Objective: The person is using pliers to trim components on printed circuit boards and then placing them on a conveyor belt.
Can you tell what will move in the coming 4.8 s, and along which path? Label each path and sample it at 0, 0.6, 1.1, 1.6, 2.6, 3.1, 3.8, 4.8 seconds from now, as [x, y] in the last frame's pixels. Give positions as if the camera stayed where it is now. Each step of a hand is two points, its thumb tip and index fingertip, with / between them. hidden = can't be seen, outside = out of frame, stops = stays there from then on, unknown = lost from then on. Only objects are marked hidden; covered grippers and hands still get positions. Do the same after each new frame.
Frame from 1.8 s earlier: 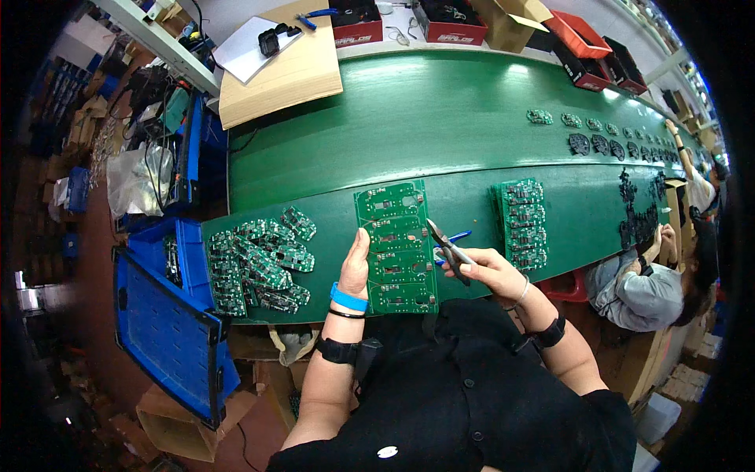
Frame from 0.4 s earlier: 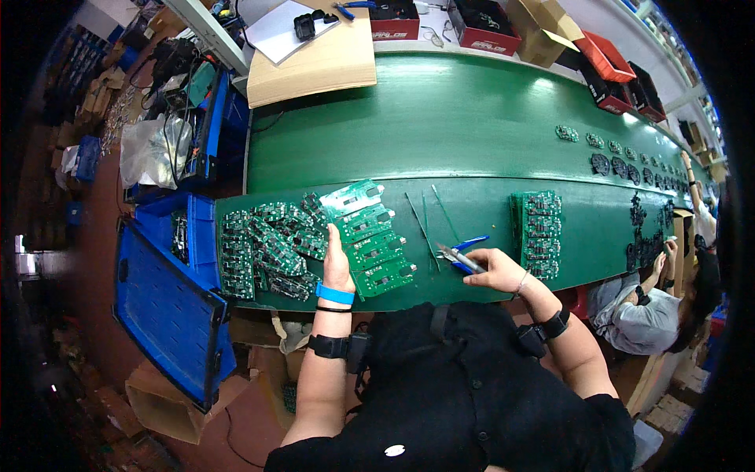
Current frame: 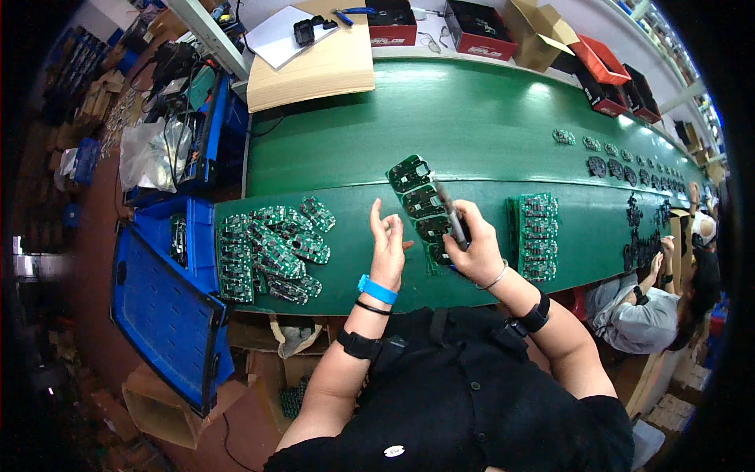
grey-handled pliers: [452, 218] [469, 252] [470, 262] [481, 255] [480, 269] [483, 249] [485, 249] [487, 232]
green circuit board panel: [425, 212] [405, 232] [416, 238] [421, 244] [411, 236] [418, 235] [421, 237] [413, 290]
left hand: [393, 217]/[382, 203] [391, 227]/[400, 224] [401, 233]/[411, 227] [411, 238]/[419, 231] [374, 217]/[397, 214] [406, 223]/[409, 216] [417, 231]/[419, 217] [401, 285]/[416, 269]
right hand: [445, 237]/[448, 206] [469, 274]/[463, 251] [477, 279]/[463, 269] [485, 274]/[473, 258] [494, 288]/[482, 275] [491, 268]/[479, 253] [495, 268]/[482, 254] [495, 238]/[479, 241]

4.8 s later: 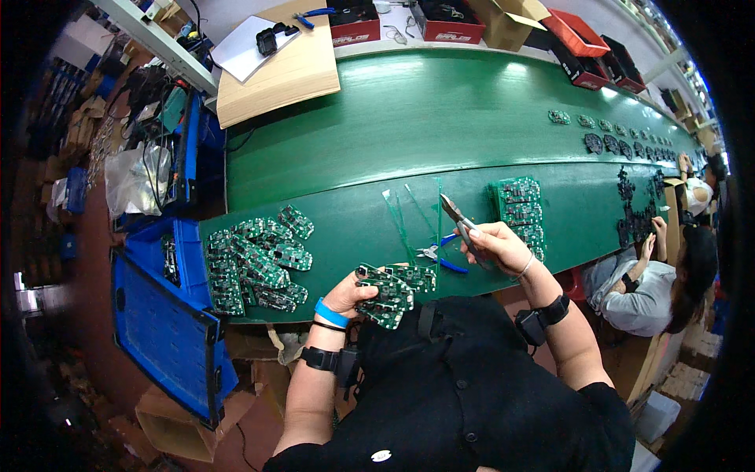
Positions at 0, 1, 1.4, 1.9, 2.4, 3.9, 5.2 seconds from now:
grey-handled pliers: [465, 227] [440, 273] [440, 279] [383, 289] stops
green circuit board panel: [392, 291] [384, 271] [330, 277] [339, 263] [431, 217] hidden hidden
small green circuit board: hidden hidden hidden hidden [553, 215] [546, 118] [546, 118]
small green circuit board: hidden hidden hidden hidden hidden [449, 124] [412, 125]
left hand: [378, 287]/[395, 269] [373, 261]/[383, 255] [310, 275]/[322, 265] [319, 257]/[330, 249] [426, 204]/[434, 198] [430, 126]/[433, 131] [400, 146]/[398, 125]
right hand: [472, 232]/[458, 236] [453, 279]/[438, 284] [451, 292]/[450, 268] [384, 272]/[380, 252] [559, 221]/[558, 210] [493, 130]/[492, 122] [500, 145]/[493, 121]

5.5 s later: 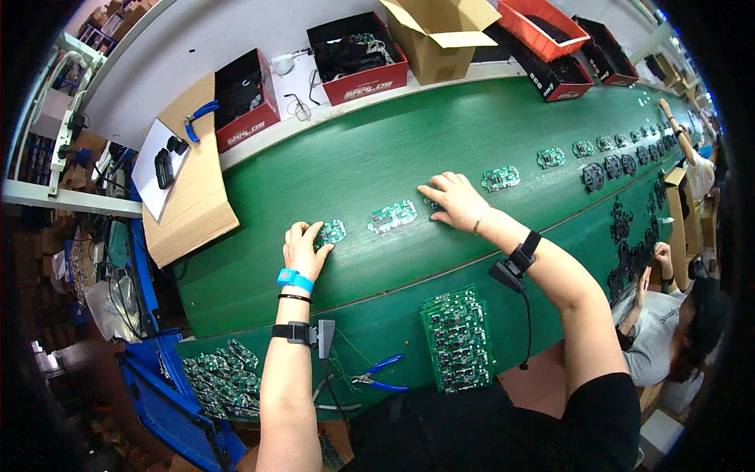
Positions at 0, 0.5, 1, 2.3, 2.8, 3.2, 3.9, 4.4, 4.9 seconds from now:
blue-handled cutters: [374, 376] [374, 376] [374, 376] [374, 376] [374, 376] [380, 376] [365, 403] [352, 405] [349, 400]
green circuit board panel: [458, 340] [458, 340] [459, 340] [482, 350] [284, 369] [297, 376] [340, 390] [335, 402] [332, 402]
small green circuit board: [439, 201] [465, 209] stops
small green circuit board: [393, 216] [388, 217] [399, 241] stops
small green circuit board: [328, 234] [333, 234] [333, 259] stops
left hand: [328, 248]/[319, 225] [332, 248]/[323, 225] [389, 309]/[387, 313] [400, 359]/[415, 333] [244, 368]/[272, 351] [253, 369]/[279, 352] [305, 378]/[338, 364] [306, 392]/[329, 368] [302, 390]/[325, 368]
right hand: [436, 216]/[421, 187] [411, 224]/[397, 201] [476, 354]/[492, 311] [509, 365]/[515, 339] [405, 378]/[382, 338] [404, 378]/[395, 359] [384, 402]/[382, 380] [378, 402]/[370, 380] [379, 399]/[366, 379]

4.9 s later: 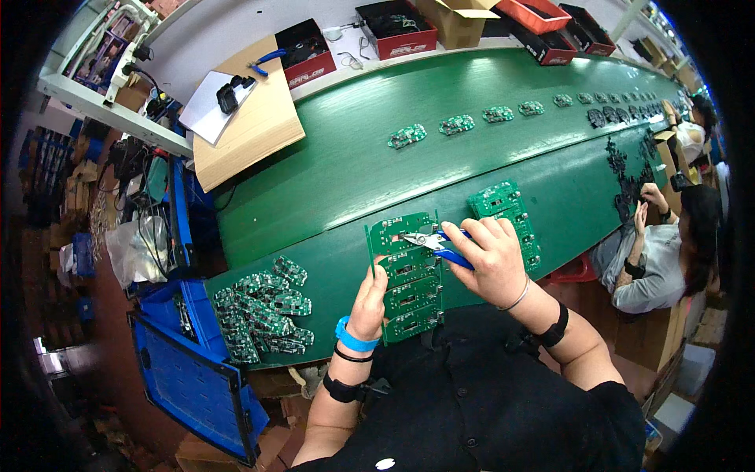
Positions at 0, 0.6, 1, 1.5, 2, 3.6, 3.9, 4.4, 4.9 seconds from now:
blue-handled cutters: [438, 244] [440, 252] [455, 242] [423, 260] [421, 259] [431, 254] [425, 276] [412, 279] [410, 278]
green circuit board panel: [407, 277] [380, 277] [383, 267] [388, 266] [388, 264] [372, 276] [375, 261] [371, 259] [367, 258]
left hand: [378, 263]/[397, 244] [339, 260]/[382, 239] [335, 258]/[380, 240] [351, 256]/[383, 242] [353, 254]/[387, 241] [329, 260]/[369, 239] [325, 249]/[367, 232] stops
right hand: [456, 261]/[449, 225] [453, 267]/[450, 236] [468, 263]/[468, 222] [441, 276]/[432, 237] [442, 275]/[433, 235] [445, 269]/[443, 234] [445, 287]/[435, 248] [436, 292]/[423, 255] [435, 294]/[422, 254]

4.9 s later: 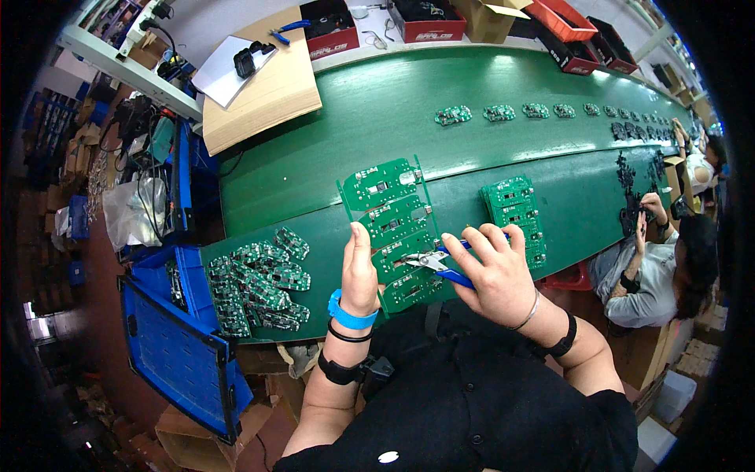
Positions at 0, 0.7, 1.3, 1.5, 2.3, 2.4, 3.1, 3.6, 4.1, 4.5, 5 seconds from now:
blue-handled cutters: [439, 261] [438, 260] [433, 262] [439, 255] [456, 239] [442, 269] [425, 279] [426, 272] [434, 232] [438, 261] [432, 257]
green circuit board panel: [393, 236] [389, 236] [387, 236] [386, 238] [379, 241] [375, 234] [369, 228] [364, 224] [377, 252] [355, 262] [364, 279]
left hand: [354, 220]/[392, 206] [344, 220]/[384, 206] [344, 221]/[384, 206] [341, 223]/[382, 208] [329, 224]/[375, 203] [327, 218]/[376, 199] [325, 211]/[373, 195] [317, 212]/[362, 192] [341, 232]/[380, 215] [323, 248]/[357, 233] [330, 261]/[367, 252]
right hand: [459, 280]/[452, 237] [462, 278]/[450, 236] [456, 281]/[445, 243] [460, 272]/[454, 234] [468, 260]/[469, 219] [463, 284]/[455, 241] [455, 294]/[441, 257] [455, 290]/[440, 254] [452, 250]/[448, 218] [448, 272]/[438, 244] [394, 265]/[395, 256]

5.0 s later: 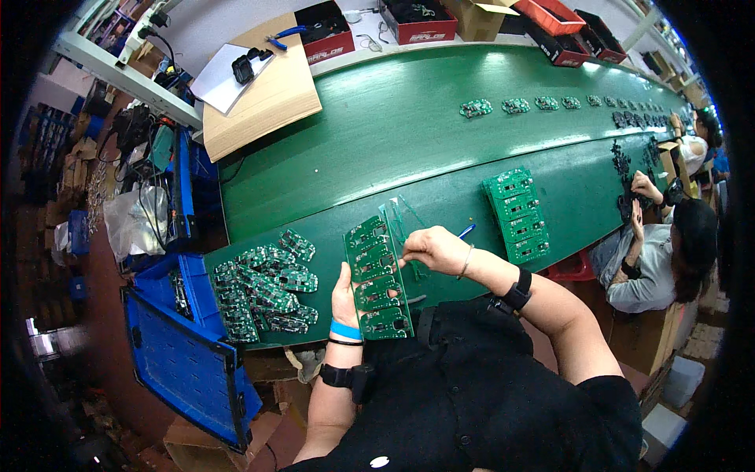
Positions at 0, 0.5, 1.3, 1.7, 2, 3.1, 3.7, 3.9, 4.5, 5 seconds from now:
grey-handled pliers: [415, 299] [415, 299] [388, 288] [417, 288] [438, 266] [450, 238] [442, 284] [439, 293] [443, 268] [408, 214]
green circuit board panel: [377, 277] [322, 288] [342, 276] [367, 266] [371, 266] [402, 266] [369, 248] [376, 252] [346, 259] [385, 232]
left hand: [341, 261]/[379, 251] [278, 288]/[306, 269] [307, 271]/[316, 253] [331, 256]/[351, 240] [336, 254]/[352, 238] [366, 247]/[384, 232] [331, 237]/[353, 221] [338, 240]/[370, 230] [311, 251]/[337, 241] [348, 224]/[362, 208]
right hand: [407, 262]/[407, 253] [412, 285]/[389, 257] [423, 290]/[409, 273] [443, 294]/[427, 292] [454, 278]/[437, 262] [463, 244]/[439, 243] [459, 294]/[446, 282] [461, 296]/[448, 299] [451, 276]/[449, 271] [405, 248]/[406, 211]

